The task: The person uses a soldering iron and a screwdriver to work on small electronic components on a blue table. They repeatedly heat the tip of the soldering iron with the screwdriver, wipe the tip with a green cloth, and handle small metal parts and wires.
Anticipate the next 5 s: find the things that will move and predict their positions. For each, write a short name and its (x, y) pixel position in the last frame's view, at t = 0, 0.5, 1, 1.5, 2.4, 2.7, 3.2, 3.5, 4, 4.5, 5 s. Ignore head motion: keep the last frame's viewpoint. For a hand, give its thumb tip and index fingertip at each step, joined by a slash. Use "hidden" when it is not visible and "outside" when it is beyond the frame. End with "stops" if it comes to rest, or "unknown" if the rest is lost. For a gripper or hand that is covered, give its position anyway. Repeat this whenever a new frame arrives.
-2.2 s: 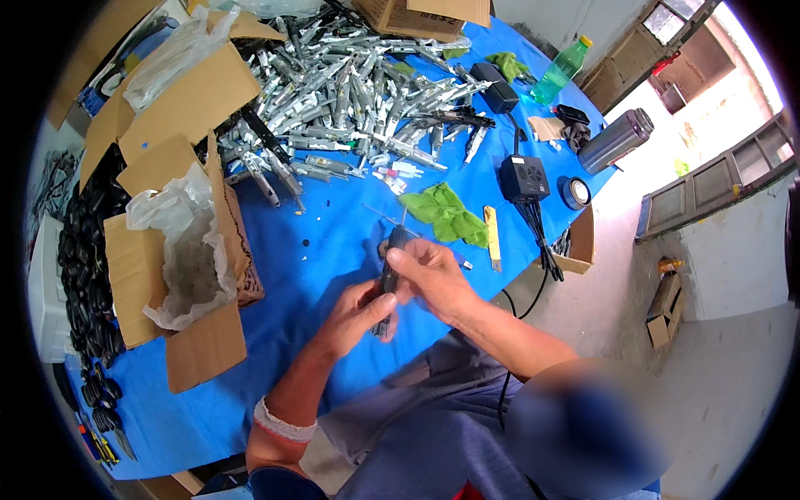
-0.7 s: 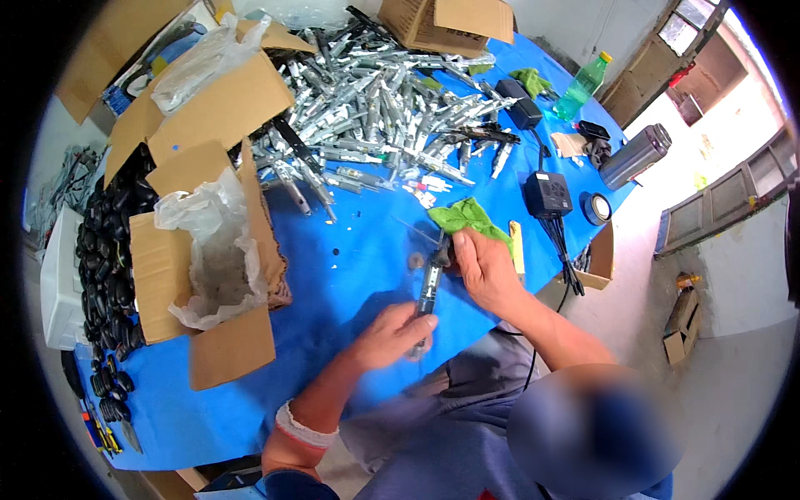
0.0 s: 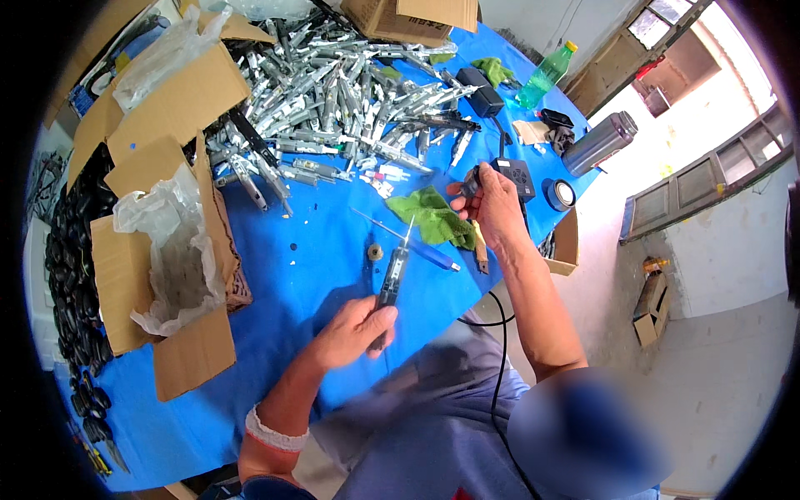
black electric toothbrush body with metal shaft: (390, 285) (386, 282) (387, 281) (384, 284) (384, 285) (375, 290) (373, 276) (379, 317) (385, 352) stops
dark plastic casing piece: (472, 181) (444, 238) (430, 282) (431, 279) outside hidden hidden hidden hidden hidden hidden
silver toothbrush motor assembly: (396, 155) (396, 155) (396, 155) (396, 155) (396, 155) (396, 155) (396, 155) (396, 155) (399, 147) (401, 140) (432, 262)
left hand: (394, 312)/(386, 334) (392, 304)/(387, 326) (396, 303)/(389, 327) (394, 304)/(387, 324) (388, 309)/(383, 330) (383, 309)/(380, 331) (382, 295)/(383, 317) (390, 334)/(397, 351) (399, 366)/(410, 378) (400, 365)/(409, 378) (398, 357)/(415, 374)
right hand: (485, 166)/(464, 184) (462, 215)/(439, 236) (444, 259)/(429, 273) (444, 253)/(427, 268) outside outside (492, 256)/(485, 255) (468, 251)/(466, 243) (404, 168)/(409, 156) (416, 154)/(425, 144) (464, 266)/(452, 255)

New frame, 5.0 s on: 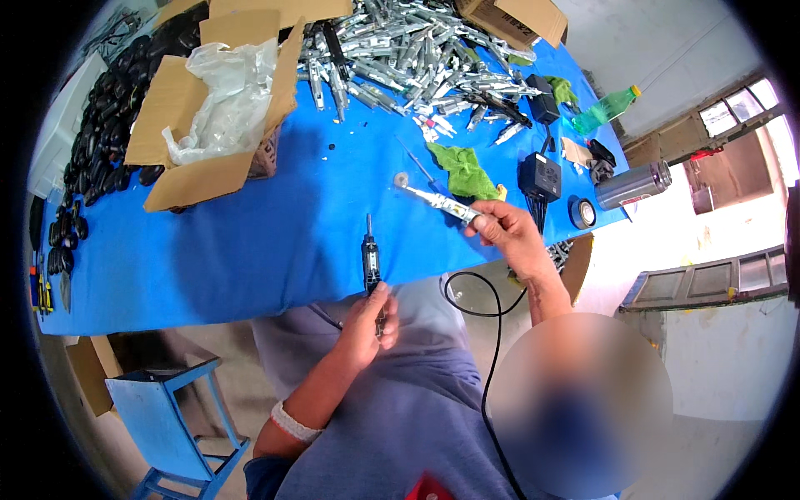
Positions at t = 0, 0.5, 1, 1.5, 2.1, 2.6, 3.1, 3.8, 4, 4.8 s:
blue-handled screwdriver: (436, 186) (436, 186) (443, 194) (465, 223) (464, 252) (453, 234) stops
silver toothbrush motor assembly: (450, 206) (453, 163) (466, 118) stops
right hand: (477, 219)/(470, 210) (472, 182)/(478, 170) (447, 212)/(455, 194) (475, 237)/(479, 223) (481, 236)/(497, 238) (475, 217)/(487, 223) (471, 213)/(484, 221) stops

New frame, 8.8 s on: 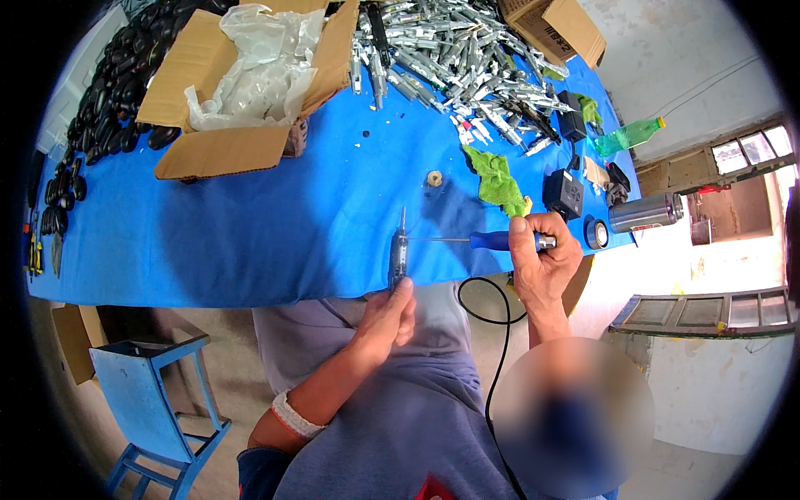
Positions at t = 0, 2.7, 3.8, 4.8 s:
blue-handled screwdriver: (491, 240) hidden (485, 207) (483, 198)

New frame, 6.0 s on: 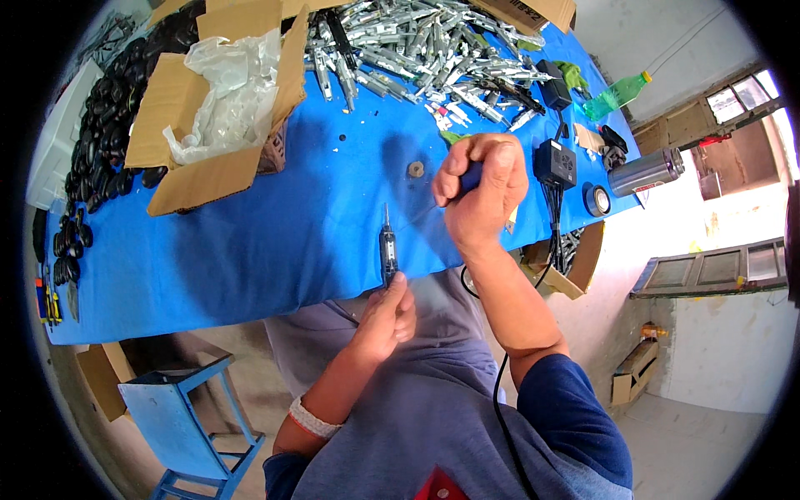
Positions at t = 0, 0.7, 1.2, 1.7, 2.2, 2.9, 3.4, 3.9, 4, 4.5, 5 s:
right hand: (510, 148)/(479, 154) (531, 160)/(491, 172) (523, 160)/(482, 173) (523, 158)/(482, 171) (523, 157)/(482, 174) (527, 157)/(484, 172) (526, 157)/(485, 175) (524, 157)/(485, 178) (523, 158)/(484, 179) (522, 157)/(483, 178) (515, 155)/(480, 179)

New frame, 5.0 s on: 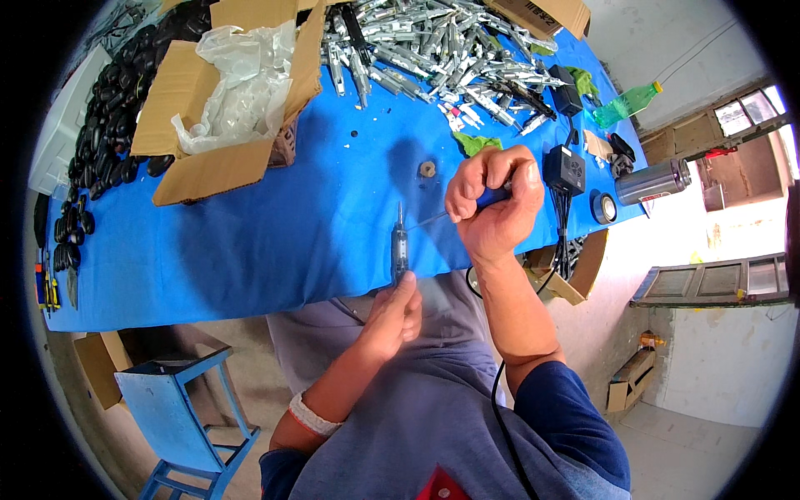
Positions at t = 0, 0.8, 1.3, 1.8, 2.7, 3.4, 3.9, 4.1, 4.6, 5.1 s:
blue-handled screwdriver: (481, 200) (473, 190) (473, 187) (471, 187) (452, 188) (441, 192) (457, 179) (454, 181) (481, 184) (503, 199)
right hand: (532, 161)/(496, 182) (528, 151)/(494, 162) (520, 148)/(469, 171) (513, 137)/(472, 164) (498, 143)/(454, 165) (492, 142)/(456, 165) (497, 129)/(462, 155) (506, 131)/(465, 155) (521, 134)/(491, 178) (548, 155)/(519, 195)

